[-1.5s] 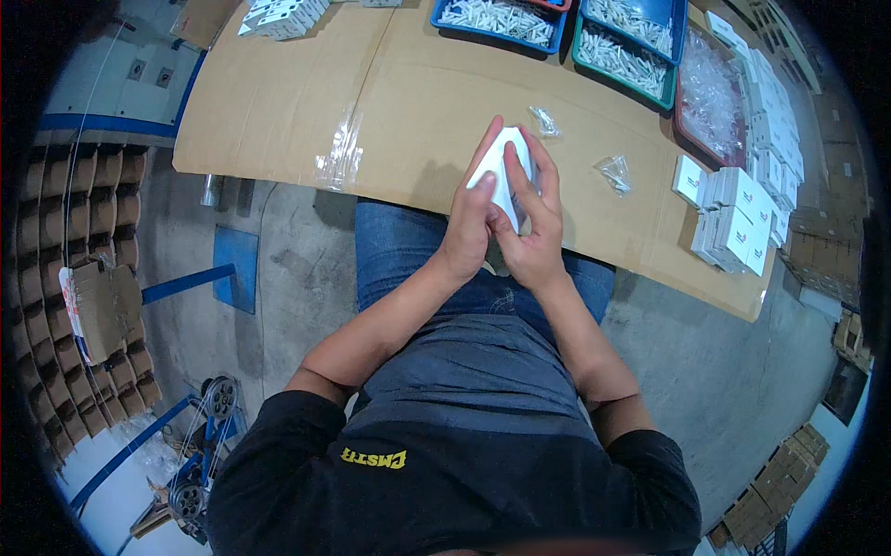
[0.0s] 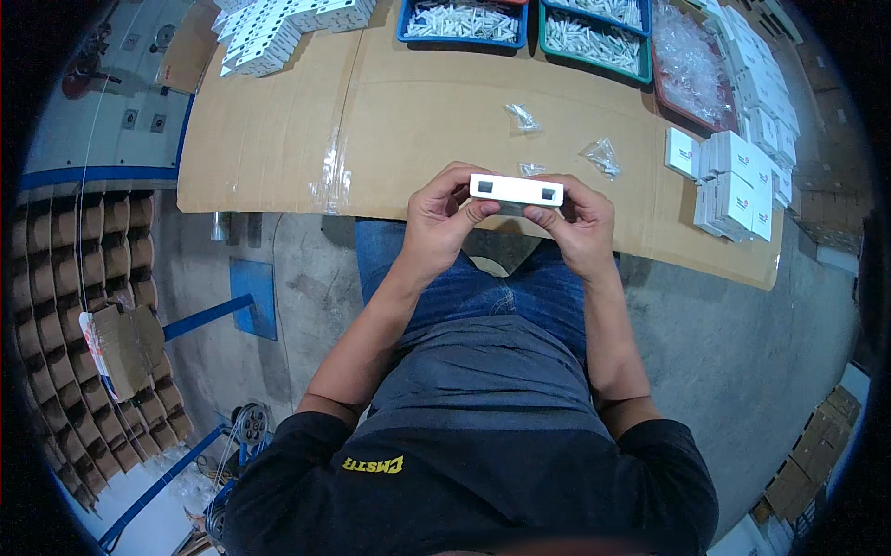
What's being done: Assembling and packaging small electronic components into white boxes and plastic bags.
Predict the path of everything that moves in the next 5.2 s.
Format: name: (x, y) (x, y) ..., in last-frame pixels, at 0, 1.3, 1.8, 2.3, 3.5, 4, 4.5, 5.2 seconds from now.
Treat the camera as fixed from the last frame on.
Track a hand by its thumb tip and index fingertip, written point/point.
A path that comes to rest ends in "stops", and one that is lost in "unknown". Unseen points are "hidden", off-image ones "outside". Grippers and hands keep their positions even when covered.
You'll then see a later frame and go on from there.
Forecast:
white plastic box base: (515, 192) (657, 159) (691, 148) (691, 138) stops
white box lid with logo: (517, 179) (659, 157) (695, 145) (695, 135) stops
small clear bag of white parts: (522, 118) (522, 118) (522, 118) (511, 127) (549, 63) hidden hidden hidden
small clear bag of white parts: (603, 157) (603, 157) (603, 157) (602, 164) (611, 76) (605, 37) (612, 31) hidden
left hand: (499, 210)/(496, 181) (498, 183)/(495, 161) (499, 154)/(503, 124) (519, 133)/(525, 123) (569, 50)/(560, 56) (576, 15)/(573, 8) (570, 11)/(573, 11) (588, 132)/(587, 115)
right hand: (524, 215)/(527, 186) (627, 172)/(655, 155) (661, 154)/(678, 144) (601, 153)/(601, 146) (614, 60)/(607, 64) (613, 38)/(613, 34) (622, 34)/(617, 31) (719, 63)/(714, 58)

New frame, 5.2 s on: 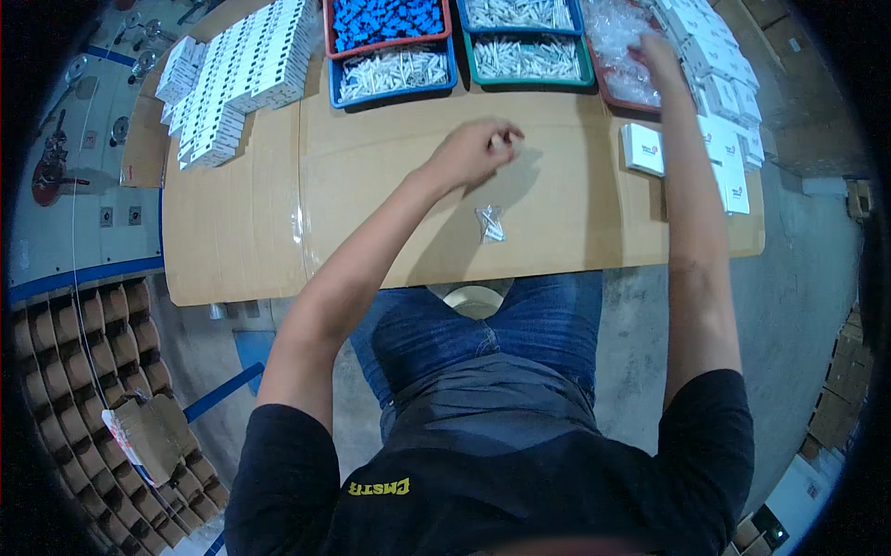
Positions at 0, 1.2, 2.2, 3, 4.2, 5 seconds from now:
small clear bag of white parts: (490, 224) (495, 226) outside hidden hidden hidden
left hand: (518, 158)/(514, 139) (456, 210)/(450, 201) (438, 218)/(431, 211) (439, 217)/(434, 211) unknown
right hand: (636, 33)/(629, 28) (502, 211)/(492, 211) outside (620, 26)/(620, 24) (516, 219)/(510, 215) (533, 215)/(526, 212)

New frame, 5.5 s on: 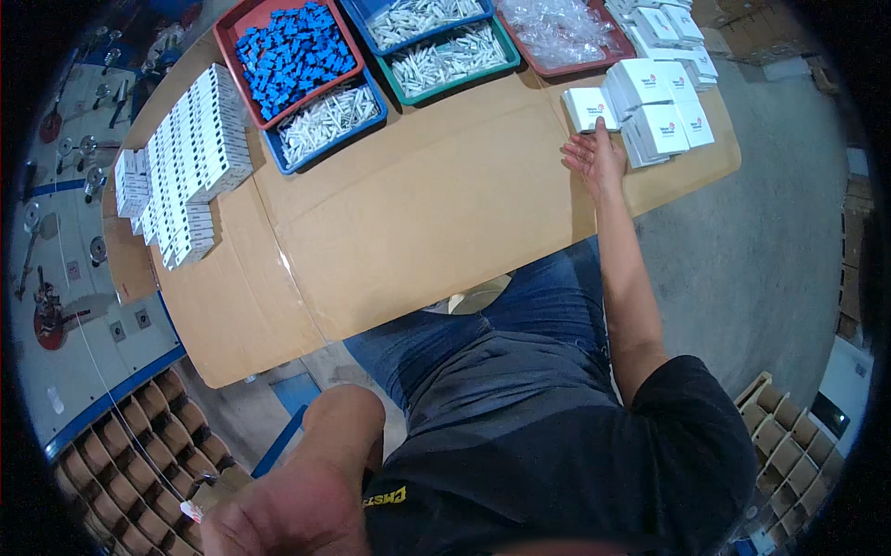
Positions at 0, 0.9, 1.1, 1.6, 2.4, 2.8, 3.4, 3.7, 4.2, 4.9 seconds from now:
white plastic box base: (589, 110) (598, 114) (598, 114) (588, 142) (568, 169) (463, 246) (417, 277) (413, 282) (432, 275) (441, 260)
white box lid with logo: (592, 107) (600, 118) (601, 119) (591, 153) (525, 208) (474, 250) (421, 277) (418, 284) (430, 276) hidden
right hand: (598, 119)/(582, 134) (597, 132)/(585, 130) (598, 132)/(589, 126) (590, 156)/(590, 140) (580, 158)/(588, 122) (507, 234)/(479, 238) (484, 240)/(479, 216) (478, 246)/(473, 233) (487, 242)/(477, 231) (472, 239)/(474, 211)

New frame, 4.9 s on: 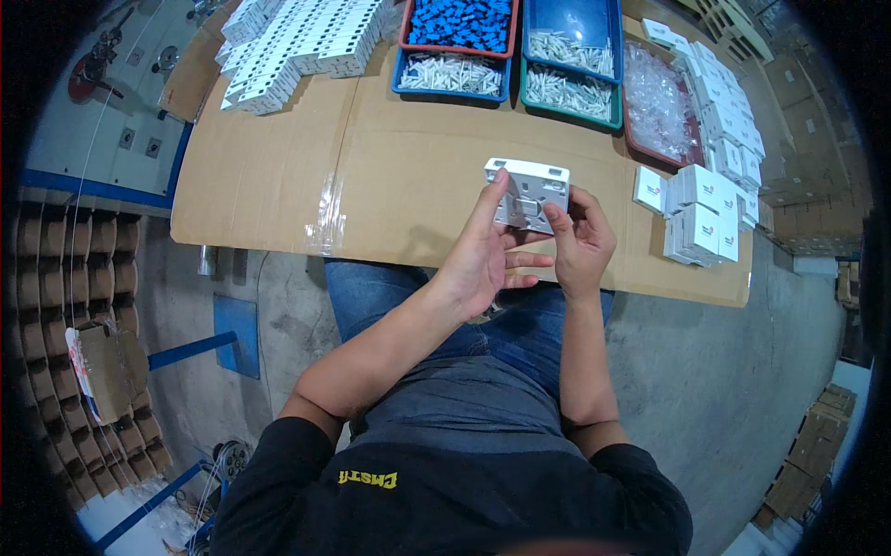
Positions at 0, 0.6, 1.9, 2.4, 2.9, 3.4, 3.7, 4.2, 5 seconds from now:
white plastic box base: (526, 195) (508, 200) (507, 222) (496, 218) (520, 209) (528, 222) stops
white box lid with logo: hidden hidden (515, 220) (497, 212) (538, 189) hidden hidden hidden hidden
left hand: (493, 176)/(545, 219) (477, 169)/(534, 220) (480, 191)/(526, 192) (469, 192)/(516, 198) (484, 200)/(512, 210) (513, 220)/(524, 226) (514, 224)/(522, 228) (514, 224)/(520, 226) (517, 226)/(514, 235)
right hand: (545, 207)/(556, 188) (512, 229)/(525, 199) (484, 264)/(501, 189) (492, 259)/(510, 184) (521, 224)/(536, 212) (571, 197)/(543, 215) (574, 193)/(538, 212) stops

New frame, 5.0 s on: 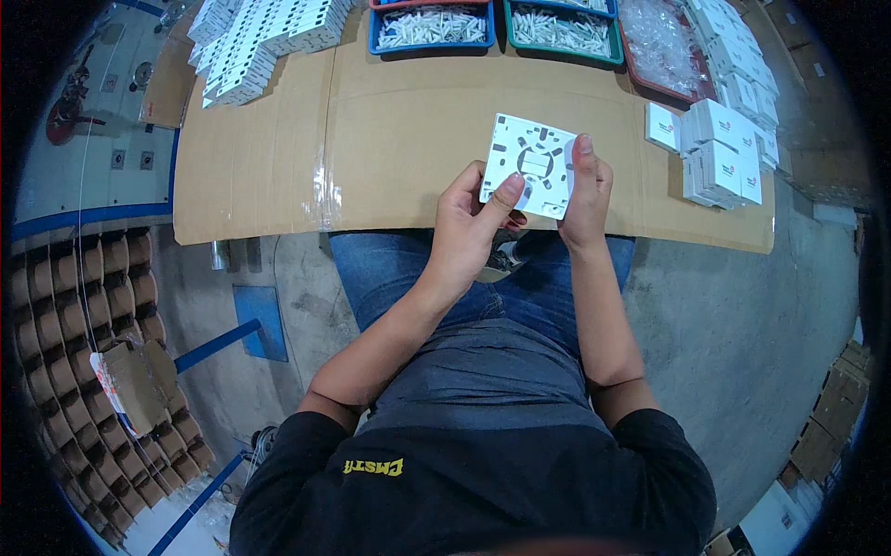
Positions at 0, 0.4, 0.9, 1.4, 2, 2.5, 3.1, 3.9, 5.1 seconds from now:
white plastic box base: (530, 167) (531, 167) (518, 159) (494, 165) (507, 173) (525, 204) (478, 177) (481, 173) (469, 179)
white box lid with logo: hidden hidden hidden (501, 158) (517, 170) (542, 202) (484, 171) (491, 172) (475, 171)
left hand: (516, 174)/(515, 185) (515, 175)/(516, 185) (492, 163)/(501, 181) (463, 146)/(483, 172) (485, 157)/(492, 179) (524, 262)/(508, 230) (449, 154)/(501, 169) (462, 149)/(506, 154) (439, 152)/(476, 156)
right hand: (582, 138)/(544, 157) (583, 138)/(544, 157) (557, 145)/(543, 145) (526, 164)/(513, 178) (525, 161)/(505, 165) (527, 165)/(500, 152) (474, 217)/(495, 173) (469, 211)/(477, 137) (542, 140)/(497, 126)

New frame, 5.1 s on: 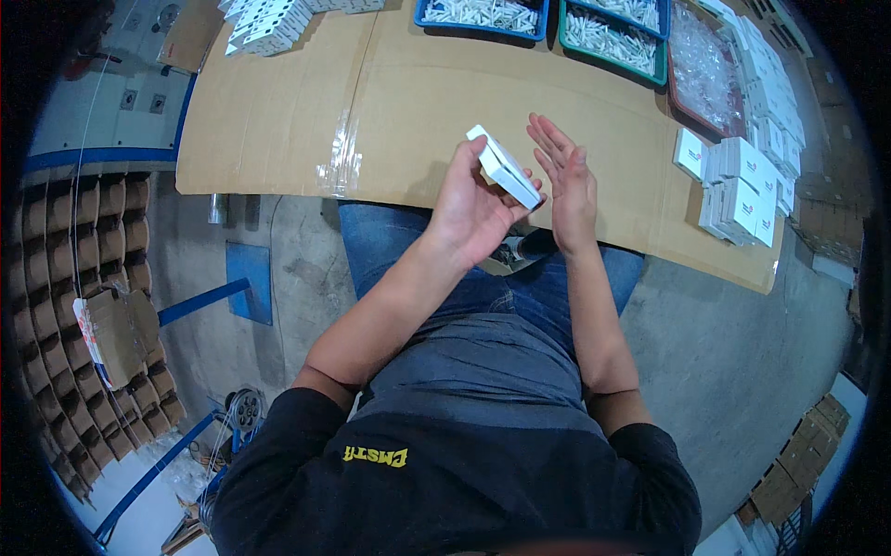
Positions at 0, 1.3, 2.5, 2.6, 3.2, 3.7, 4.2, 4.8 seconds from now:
white plastic box base: (503, 170) (520, 171) (506, 173) (507, 172) (505, 175) (510, 170) (515, 178) (498, 128)
white box lid with logo: (511, 163) (529, 171) (517, 167) (518, 168) (513, 160) (525, 171) (571, 162) (572, 145)
left hand: (478, 137)/(513, 148) (513, 154)/(544, 162) (474, 132)/(529, 158) (476, 133)/(530, 158) (480, 137)/(529, 160) (489, 145)/(520, 148) (490, 154)/(526, 154) (498, 132)/(469, 114)
right hand: (587, 146)/(539, 122) (504, 204)/(526, 141) (505, 205)/(514, 148) (506, 202)/(513, 149) (522, 180)/(510, 153) (503, 207)/(521, 141) (573, 162)/(559, 130) (581, 158)/(604, 153)

